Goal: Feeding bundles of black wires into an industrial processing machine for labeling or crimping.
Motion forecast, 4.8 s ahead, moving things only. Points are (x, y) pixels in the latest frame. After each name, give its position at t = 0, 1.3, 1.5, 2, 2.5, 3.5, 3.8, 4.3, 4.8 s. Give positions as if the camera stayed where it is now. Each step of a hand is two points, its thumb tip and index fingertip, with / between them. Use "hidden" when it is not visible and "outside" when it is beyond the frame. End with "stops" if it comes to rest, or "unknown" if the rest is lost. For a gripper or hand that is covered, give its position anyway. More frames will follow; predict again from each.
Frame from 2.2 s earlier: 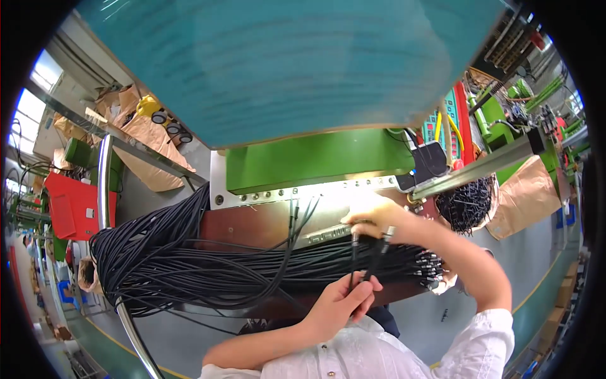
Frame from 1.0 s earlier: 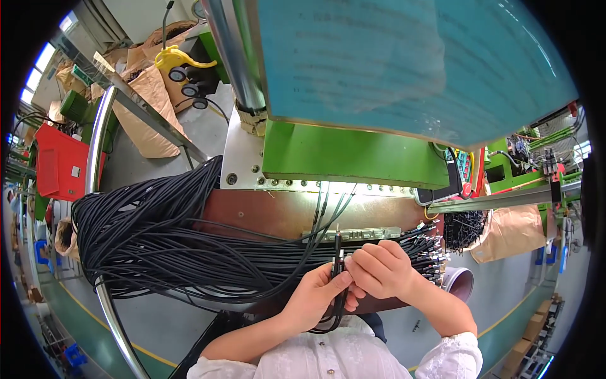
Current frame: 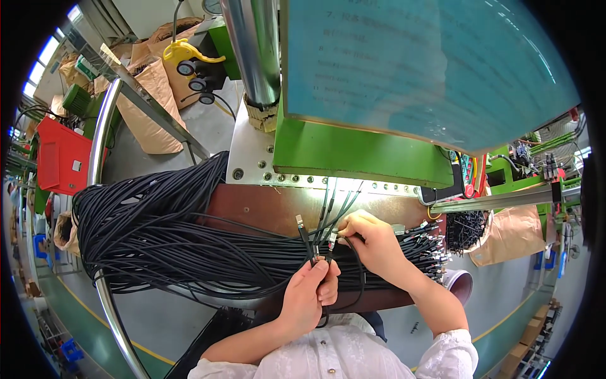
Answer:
bunch of black cables with metal plugs: (321, 262) (338, 259) (341, 260) (358, 261) (364, 253) (367, 261) (367, 261) (367, 261) (353, 249)
bunch of black cables with metal plugs: (335, 205) (335, 205) (335, 205) (335, 205) (335, 205) (356, 191) (354, 195) (110, 245) hidden
slotted metal fixture bar: (356, 232) (354, 230) (355, 230) (357, 230) (368, 231) (368, 231) (368, 231) (368, 231) (345, 197)
black plastic molding runner: hidden hidden hidden hidden hidden hidden hidden (331, 186) (340, 198)
left hand: (323, 259)/(338, 268) (341, 263)/(358, 278) (346, 261)/(364, 276) (341, 282)/(364, 289) (382, 267)/(389, 281) (359, 166)/(365, 174) (360, 166)/(368, 184) (59, 199)/(76, 212) (353, 242)/(363, 252)
right hand: (344, 240)/(349, 236) (360, 250)/(355, 241) (360, 249)/(357, 238) (380, 237)/(380, 229) (393, 254)/(396, 242) (399, 184)/(400, 179) (397, 151)/(398, 149) (357, 187)/(357, 173) (359, 206)/(355, 190)

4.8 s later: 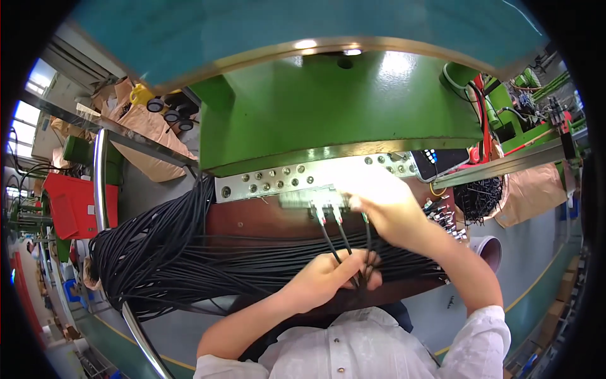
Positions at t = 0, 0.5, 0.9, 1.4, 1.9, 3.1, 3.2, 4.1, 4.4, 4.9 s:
bunch of black cables with metal plugs: (348, 248) (323, 203) (330, 201) stops
black plastic molding runner: (331, 196) (343, 207) stops
open brown paper sack of black scraps: hidden hidden hidden hidden (460, 254) (430, 249) (429, 247) (426, 270) (442, 289) (443, 297)
left hand: (345, 241)/(361, 248) (313, 153)/(312, 155) (300, 151)/(297, 147) (272, 215)/(276, 201) (260, 306)/(253, 298) (395, 245)/(390, 247) (396, 246)/(391, 249) (392, 263)/(388, 254) (421, 268)/(413, 270) (413, 282)/(406, 286)
right hand: (350, 201)/(343, 186) (370, 129)/(364, 118) (353, 134)/(350, 124) (425, 184)/(422, 173) (409, 280)/(412, 269) (440, 273)/(437, 269) (441, 276)/(438, 272) (441, 276)/(433, 276) (464, 299)/(465, 296) (470, 298)/(473, 294)

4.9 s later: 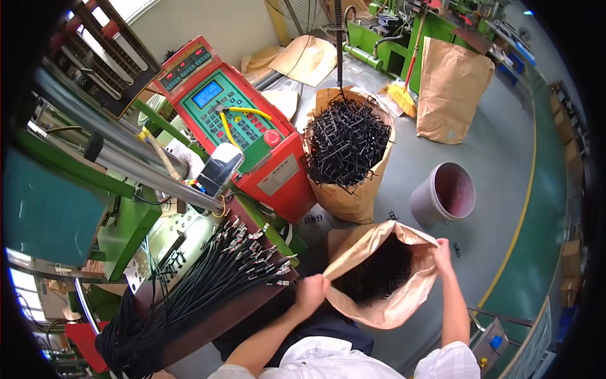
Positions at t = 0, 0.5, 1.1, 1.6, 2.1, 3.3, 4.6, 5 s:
bunch of black cables with metal plugs: hidden hidden hidden hidden hidden hidden (209, 318) (189, 300)
open brown paper sack of black scraps: (381, 274) (371, 273) (357, 264) (363, 262) (360, 248) (316, 267) stops
left hand: (326, 282)/(320, 290) (321, 289)/(315, 295) (301, 284)/(294, 280) (326, 288)/(324, 292) (306, 264)/(311, 273) (225, 314)/(185, 274) (202, 345)/(212, 336) (191, 307)/(205, 304)
right hand: (439, 243)/(441, 237) (444, 225)/(447, 222) (387, 240)/(391, 237) (393, 204)/(396, 203) (392, 180)/(395, 170) (198, 254)/(190, 244) (210, 282)/(202, 278) (174, 248)/(169, 238)

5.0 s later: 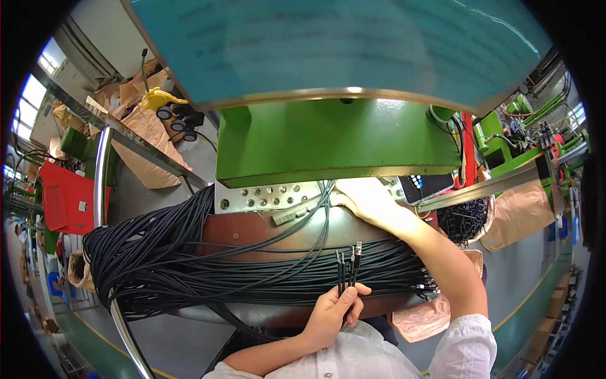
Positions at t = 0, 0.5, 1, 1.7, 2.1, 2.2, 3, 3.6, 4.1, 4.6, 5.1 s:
bunch of black cables with metal plugs: (347, 277) (354, 276) (354, 271) (332, 272) (324, 279) (327, 277) (344, 273) (356, 276) (368, 272) stops
slotted metal fixture bar: (317, 205) (362, 240) (357, 241) (357, 241) (355, 242) (355, 243) (354, 242) (359, 241) (357, 242) stops
left hand: (353, 287)/(368, 290) (356, 284)/(369, 291) (353, 286)/(356, 297) (332, 277)/(347, 282) (316, 280)/(337, 293) (321, 281)/(341, 294) (344, 280)/(368, 295) (360, 295)/(383, 297) (387, 304)/(388, 310) (302, 180)/(310, 177) (324, 180)/(335, 185)
right hand: (337, 202)/(334, 187) (368, 257)/(360, 250) (336, 279)/(320, 274) (362, 256)/(362, 246) (349, 264)/(339, 251) (349, 265)/(338, 251) (361, 256)/(353, 247) (379, 248)/(374, 241) (393, 240)/(393, 235) (391, 242)/(387, 237) (377, 148)/(370, 148)

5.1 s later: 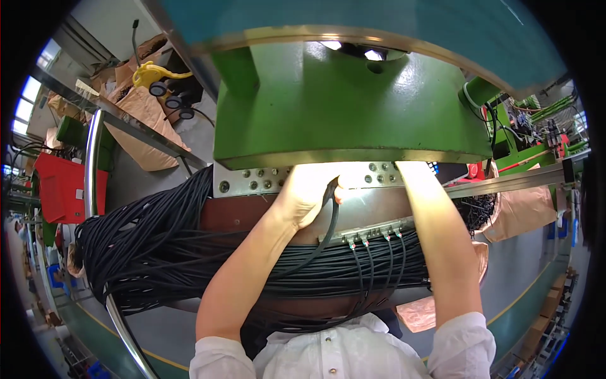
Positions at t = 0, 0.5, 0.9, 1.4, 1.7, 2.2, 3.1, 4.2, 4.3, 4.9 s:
bunch of black cables with metal plugs: (331, 196) (145, 280) hidden hidden hidden hidden hidden hidden hidden hidden
bunch of black cables with metal plugs: (380, 265) (380, 265) (381, 269) (319, 210) (336, 208) (336, 211) (332, 210) (332, 218) stops
slotted metal fixture bar: hidden (365, 164) (358, 184) stops
black plastic molding runner: hidden (345, 169) (360, 192) (360, 192) (360, 192) (360, 192) (360, 192) (360, 192) (360, 192) (367, 201)
left hand: (342, 164)/(352, 169) (144, 283)/(182, 303) (251, 225)/(276, 234) (315, 144)/(321, 155) (301, 154)/(297, 145) (305, 143)/(299, 132) (302, 141)/(295, 133) (261, 301)/(258, 296) (263, 299)/(261, 294) (358, 316)/(372, 265)
right hand: (396, 132)/(388, 131) (357, 175)/(353, 155) (380, 233)/(375, 218) (377, 129)/(375, 123) (362, 149)/(362, 142) (367, 149)/(366, 139) (368, 141)/(366, 140) (408, 287)/(413, 276) (412, 287)/(416, 277) (390, 201)/(394, 195)

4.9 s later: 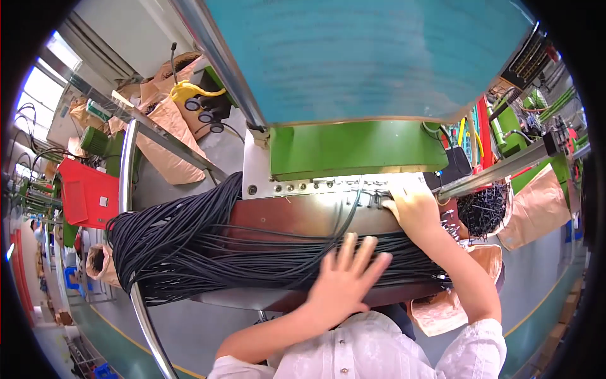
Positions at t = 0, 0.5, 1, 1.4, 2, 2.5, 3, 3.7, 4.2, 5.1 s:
bunch of black cables with metal plugs: hidden hidden hidden (394, 306) (356, 264) (359, 263) (340, 259) (346, 274) (354, 258) (373, 258)
slotted metal fixture bar: (365, 185) (365, 185) (365, 185) (365, 185) (369, 186) (373, 226) stops
black plastic molding runner: (373, 198) (498, 242) hidden hidden hidden hidden hidden hidden hidden hidden
left hand: (370, 309)/(381, 258) (331, 274)/(335, 257) (328, 276)/(335, 264) (393, 320)/(392, 312) (358, 274)/(373, 274) (357, 270)/(374, 274) (336, 263)/(353, 268) (353, 272)/(368, 276) (351, 257)/(363, 266) (383, 265)/(385, 289)
right hand: (398, 201)/(400, 195) (491, 260)/(498, 251) (392, 276)/(402, 252) (413, 275)/(413, 266) (372, 199)/(375, 191) (378, 254)/(371, 246) (358, 237)/(364, 232) (381, 235)/(379, 230) (375, 241)/(374, 235) (396, 232)/(393, 222)

